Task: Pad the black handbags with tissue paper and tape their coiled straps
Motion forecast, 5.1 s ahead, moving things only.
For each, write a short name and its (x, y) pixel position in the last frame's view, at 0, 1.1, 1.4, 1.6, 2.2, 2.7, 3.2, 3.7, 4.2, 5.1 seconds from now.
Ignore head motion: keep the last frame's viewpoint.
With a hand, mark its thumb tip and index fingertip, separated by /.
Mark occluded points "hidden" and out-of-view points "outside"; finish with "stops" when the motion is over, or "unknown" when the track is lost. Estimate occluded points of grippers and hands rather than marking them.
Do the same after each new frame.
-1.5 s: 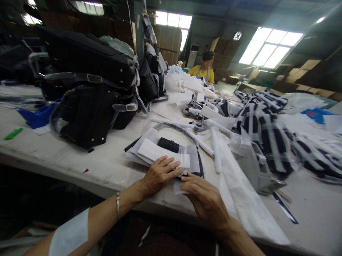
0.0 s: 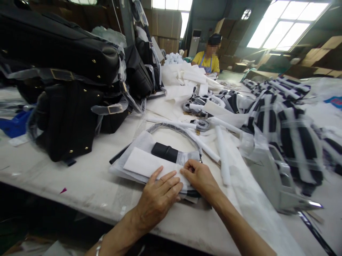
small black handbag wrapped in white tissue: (158, 162) (154, 164) (155, 163) (154, 163) (158, 164) (157, 164) (158, 162) (159, 164) (160, 164) (175, 173)
left hand: (179, 192)/(184, 185) (180, 193)/(185, 184) (180, 193)/(184, 183) (180, 192)/(185, 183) (182, 195)/(183, 184) (182, 195)/(183, 181) (182, 193)/(183, 181) (183, 194)/(183, 182) (138, 162)/(143, 155) (144, 200)/(149, 190)
right hand: (183, 170)/(187, 174) (295, 179)/(293, 188) (300, 179)/(296, 185) (333, 203)/(332, 208) (269, 211)/(272, 219) (183, 176)/(184, 172) (178, 166)/(179, 153) (185, 153)/(186, 139) (173, 190)/(163, 177) (164, 184)/(159, 172)

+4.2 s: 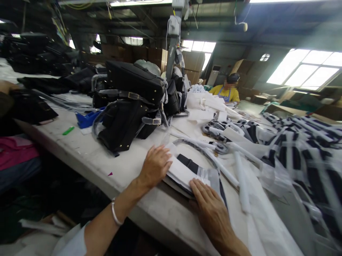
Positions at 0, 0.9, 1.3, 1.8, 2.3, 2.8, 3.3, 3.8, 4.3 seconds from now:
small black handbag wrapped in white tissue: (187, 171) (201, 180) (201, 181) (202, 180) (201, 179) (201, 181) (202, 182) (200, 181) (202, 175)
left hand: (171, 164)/(174, 160) (175, 195)/(179, 187) (173, 192)/(174, 194) (170, 181)/(176, 183) (165, 184)/(172, 186) (171, 189)/(176, 186) (172, 195)/(181, 187) (171, 192)/(182, 185) (177, 178)/(183, 175)
right hand: (195, 198)/(188, 183) (189, 188)/(185, 177) (186, 192)/(181, 184) (188, 190)/(188, 176) (186, 190)/(183, 181) (183, 195)/(182, 182) (186, 196)/(181, 184) (185, 194)/(181, 180) (187, 184)/(182, 166)

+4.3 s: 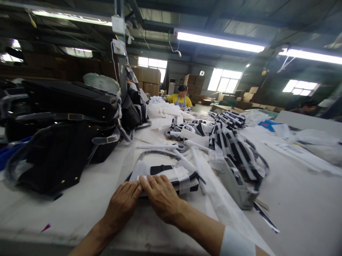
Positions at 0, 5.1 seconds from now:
small black handbag wrapped in white tissue: (162, 178) (154, 176)
left hand: (137, 191)/(144, 186) (128, 195)/(129, 179)
right hand: (151, 192)/(142, 177) (206, 169)/(210, 169)

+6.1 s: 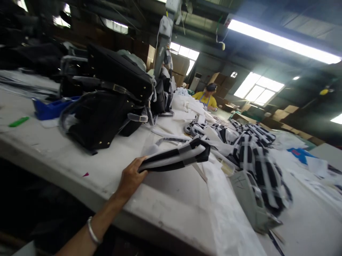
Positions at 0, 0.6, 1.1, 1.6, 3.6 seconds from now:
small black handbag wrapped in white tissue: (174, 156) (173, 152) (176, 150) (174, 149) (189, 175)
long clear tape strip: hidden (157, 199) (153, 207) (143, 222) (184, 199)
left hand: (144, 168)/(148, 157) (144, 166)/(145, 156) (144, 166)/(144, 155) (148, 166)/(144, 154) (157, 180)/(168, 175)

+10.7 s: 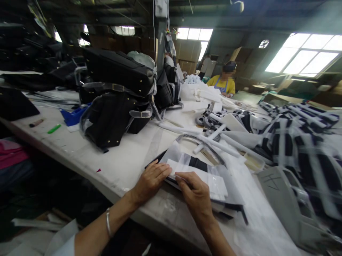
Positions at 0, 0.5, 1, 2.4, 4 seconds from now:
left hand: (164, 176)/(172, 171) (168, 174)/(175, 170) (170, 178)/(177, 171) (176, 184)/(184, 179) unknown
right hand: (179, 179)/(175, 177) (180, 163)/(177, 161) (171, 189)/(163, 187) (186, 188)/(185, 187) (178, 180)/(177, 173)

